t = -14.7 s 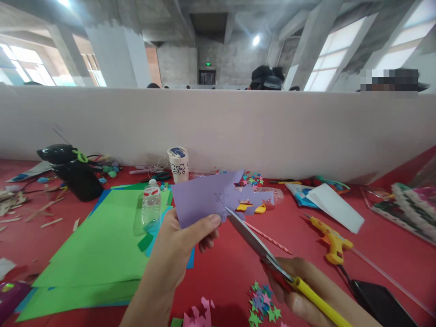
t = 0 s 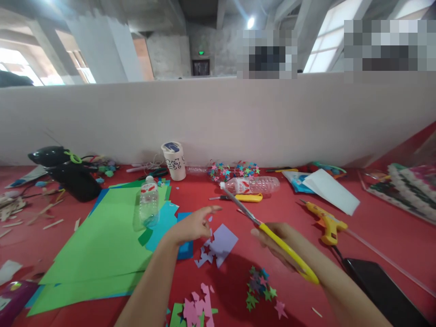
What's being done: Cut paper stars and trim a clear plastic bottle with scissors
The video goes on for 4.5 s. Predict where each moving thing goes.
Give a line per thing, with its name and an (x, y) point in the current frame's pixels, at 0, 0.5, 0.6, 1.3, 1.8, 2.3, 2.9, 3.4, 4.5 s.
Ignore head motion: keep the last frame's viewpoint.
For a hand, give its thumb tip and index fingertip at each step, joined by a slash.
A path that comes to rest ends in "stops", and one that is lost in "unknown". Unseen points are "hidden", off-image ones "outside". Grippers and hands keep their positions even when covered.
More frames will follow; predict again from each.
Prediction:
yellow and red handled scissors: (262, 226) (263, 233) (268, 231) (298, 224) (287, 237) (266, 257) stops
small purple paper star: hidden hidden hidden (268, 245) (244, 219) (217, 202) (216, 203) (216, 204) (215, 200)
left hand: (211, 239)/(225, 210) (245, 261)/(244, 202) (248, 258)/(247, 202) (271, 249)/(265, 254) (247, 223)/(241, 227) (217, 206)/(213, 211) (216, 209)/(213, 216) (216, 209)/(213, 217) (214, 206)/(212, 213)
right hand: (244, 235)/(267, 245) (242, 247)/(254, 256) (244, 243)/(254, 253) (267, 233)/(284, 264) (286, 252)/(272, 259) (260, 281)/(261, 274) (253, 277)/(265, 280) (255, 276)/(269, 278) (252, 275)/(265, 278)

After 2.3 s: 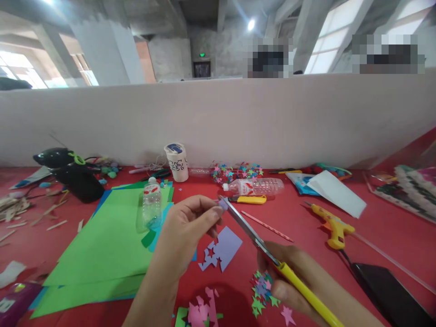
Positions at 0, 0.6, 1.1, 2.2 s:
right hand: (270, 287)/(268, 279) (263, 282)/(273, 285) (264, 281)/(278, 283) (261, 280)/(273, 283)

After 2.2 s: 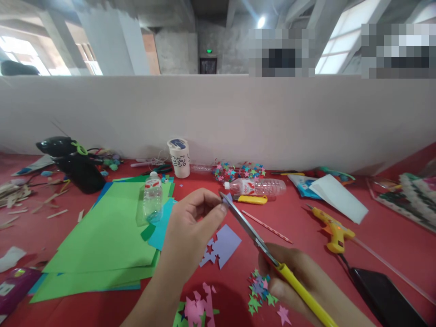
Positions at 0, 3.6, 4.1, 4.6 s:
small purple paper star: (226, 199) (218, 204) (218, 204) (217, 208)
left hand: (225, 205)/(222, 212) (218, 208)/(216, 209) (219, 208)/(215, 212) (218, 211)/(213, 218)

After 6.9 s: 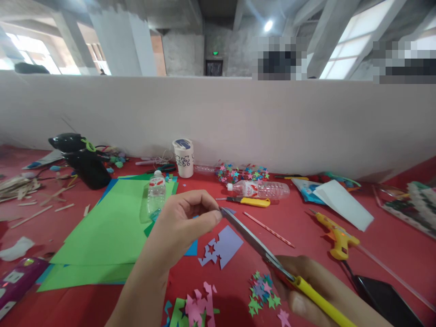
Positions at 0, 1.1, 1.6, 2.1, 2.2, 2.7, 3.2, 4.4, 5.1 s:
yellow and red handled scissors: (289, 276) hidden hidden (275, 269) (276, 260) (320, 240) (354, 248) (319, 230) (313, 243)
purple paper sheet with cutouts: (224, 247) (224, 247) (224, 247) (224, 247) (224, 247) (224, 247) (244, 243) (306, 249) (249, 194)
small purple paper star: (225, 212) (225, 208) (228, 200) (226, 201) (225, 201) (262, 279) hidden hidden hidden
left hand: (220, 213)/(216, 217) (221, 212)/(218, 214) (225, 204)/(223, 208) (223, 203)/(221, 207) (224, 202)/(222, 208) (256, 274)/(255, 280) (235, 248)/(238, 253) (282, 230)/(267, 227) (239, 200)/(230, 203)

